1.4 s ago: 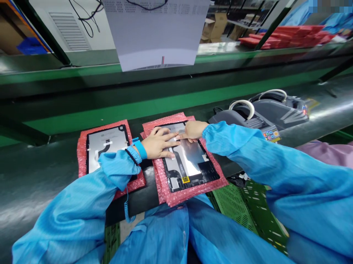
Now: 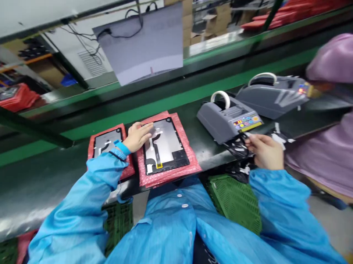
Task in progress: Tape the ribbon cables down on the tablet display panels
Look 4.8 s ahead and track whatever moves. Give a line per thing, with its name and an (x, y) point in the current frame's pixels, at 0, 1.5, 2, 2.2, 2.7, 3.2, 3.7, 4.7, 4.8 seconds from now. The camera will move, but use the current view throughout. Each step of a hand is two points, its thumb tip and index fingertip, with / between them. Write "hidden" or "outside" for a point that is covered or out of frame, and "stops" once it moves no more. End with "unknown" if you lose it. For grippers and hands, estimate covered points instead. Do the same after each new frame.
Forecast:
white tape strip: (247, 135) (186, 120) (184, 120) (184, 121) (182, 125) (181, 127) (181, 131) (177, 138) (177, 138)
white tape strip: hidden (181, 136) (176, 135) (176, 135) (176, 139) (176, 140) (172, 139) stops
left hand: (150, 135)/(153, 127) (179, 135)/(175, 136) (176, 136)/(171, 140) (174, 136)/(171, 140) (174, 137)/(170, 142) (175, 139)/(170, 144) (171, 130)/(169, 133) (171, 136)/(169, 140) (172, 136)/(169, 140)
right hand: (244, 134)/(247, 139) (183, 136)/(189, 124) (178, 134)/(185, 123) (177, 135)/(183, 124) (179, 138)/(182, 127) (178, 140)/(181, 129) (180, 133)/(182, 132) (176, 135)/(178, 137) (176, 136)/(179, 137)

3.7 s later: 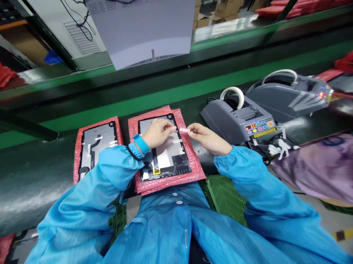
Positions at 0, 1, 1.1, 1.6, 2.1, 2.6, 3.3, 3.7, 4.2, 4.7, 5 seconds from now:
tablet display panel on pink bubble wrap: (163, 147) (163, 147) (163, 147) (163, 147) (162, 148) (160, 145) (97, 153) (95, 150) stops
white tape strip: (184, 130) (178, 136) (178, 136) (178, 139) (110, 143) stops
white tape strip: hidden hidden hidden hidden hidden hidden hidden hidden (257, 145) (155, 132) (154, 133)
left hand: (174, 129)/(172, 133) (174, 135)/(170, 139) (174, 135)/(170, 140) (175, 138)/(169, 138) (128, 145)/(126, 151) (132, 148)/(132, 154) (78, 160)/(81, 161) (111, 149)/(113, 144) (144, 140)/(150, 137) (150, 151)/(155, 138) (151, 151)/(156, 138)
right hand: (186, 134)/(187, 133) (179, 136)/(182, 138) (179, 136)/(182, 138) (176, 138)/(186, 136) (178, 135)/(183, 137) (164, 135)/(169, 132) (114, 152)/(115, 150) (261, 133)/(263, 138) (252, 141)/(252, 146) (157, 129)/(159, 132) (156, 130)/(158, 133)

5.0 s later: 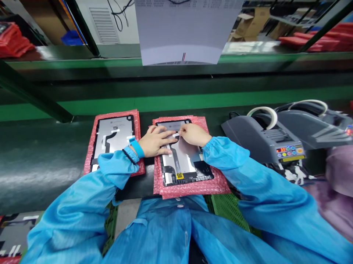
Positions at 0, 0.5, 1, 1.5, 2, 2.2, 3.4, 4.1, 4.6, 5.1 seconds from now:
white tape strip: hidden hidden hidden (334, 174) outside outside (265, 123) (230, 128) (229, 129) (248, 138)
white tape strip: hidden hidden hidden hidden (286, 163) (283, 162) (206, 141) (200, 145) stops
left hand: (172, 153)/(178, 141) (173, 154)/(177, 140) (172, 152)/(176, 140) (195, 150)/(193, 139) (205, 149)/(198, 142) (206, 149)/(199, 142) (201, 139)/(196, 144) (195, 143)/(190, 148) (194, 145)/(190, 149) (197, 134)/(194, 136)
right hand: (180, 132)/(179, 136) (175, 133)/(181, 135) (242, 150)/(240, 161) (296, 163)/(287, 169) (292, 162)/(298, 168) (288, 163)/(304, 169) (207, 140)/(216, 131) (202, 144)/(206, 135) (201, 146)/(206, 135) (208, 140)/(209, 140)

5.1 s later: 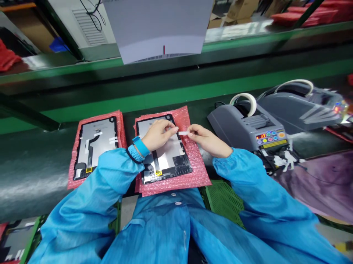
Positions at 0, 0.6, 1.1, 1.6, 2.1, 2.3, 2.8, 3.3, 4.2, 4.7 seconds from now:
tablet display panel on pink bubble wrap: (163, 148) (163, 148) (163, 148) (163, 148) (163, 149) (163, 148) (163, 148) (172, 146) (100, 146) (100, 149)
white tape strip: (184, 133) (178, 136) (177, 138) (147, 139) (112, 141) stops
left hand: (175, 130)/(173, 132) (173, 133)/(171, 138) (173, 135)/(170, 140) (174, 138)/(169, 137) (141, 146)/(136, 152) (142, 147)/(141, 152) (140, 142)/(138, 147) (149, 140)/(145, 144) (75, 147)/(79, 149) (73, 154)/(78, 149)

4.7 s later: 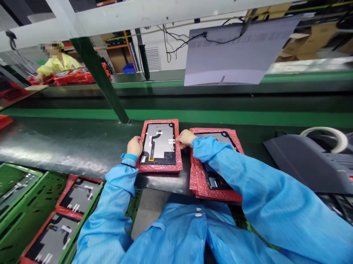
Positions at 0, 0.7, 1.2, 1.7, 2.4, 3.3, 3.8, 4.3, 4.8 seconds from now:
white tape strip: hidden outside (310, 166) (219, 144) (215, 146) (217, 144) stops
white tape strip: hidden hidden hidden hidden hidden hidden outside outside (293, 158)
white tape strip: hidden hidden hidden hidden hidden hidden hidden outside (273, 169)
left hand: (139, 142)/(142, 139) (214, 150)/(215, 150) (208, 163)/(216, 152) (210, 164)/(217, 152) (210, 163)/(216, 151) (213, 157)/(215, 147) (261, 190)/(260, 172) (266, 195)/(264, 180) (273, 170)/(262, 168)
right hand: (168, 139)/(174, 138) outside (312, 171)/(309, 177) (219, 143)/(219, 147) (214, 143)/(217, 146) outside outside outside (278, 170)/(293, 164)

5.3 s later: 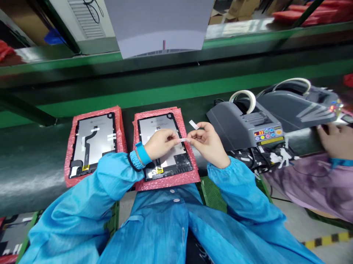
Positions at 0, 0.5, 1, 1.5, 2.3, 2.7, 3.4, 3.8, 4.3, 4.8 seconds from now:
tablet display panel on pink bubble wrap: (163, 146) (163, 146) (163, 146) (163, 146) (163, 146) (163, 146) (163, 147) (163, 144) (163, 149) (153, 149)
white tape strip: (194, 124) (188, 124) (186, 127) (184, 132) (178, 135) stops
left hand: (182, 140)/(176, 144) (178, 138)/(173, 143) (177, 139)/(173, 144) (175, 128)/(171, 132) (173, 133)/(172, 137) (173, 134)/(171, 138) (164, 133)/(160, 132) (136, 144)/(137, 148) (140, 149)/(140, 151) (127, 149)/(130, 152)
right hand: (185, 139)/(196, 129) (182, 138)/(190, 127) (181, 140)/(187, 129) (185, 133)/(187, 134) (181, 134)/(183, 136) (180, 135)/(182, 137) (180, 132)/(184, 135) (178, 124)/(182, 128) (177, 132)/(172, 123) (169, 124)/(173, 110)

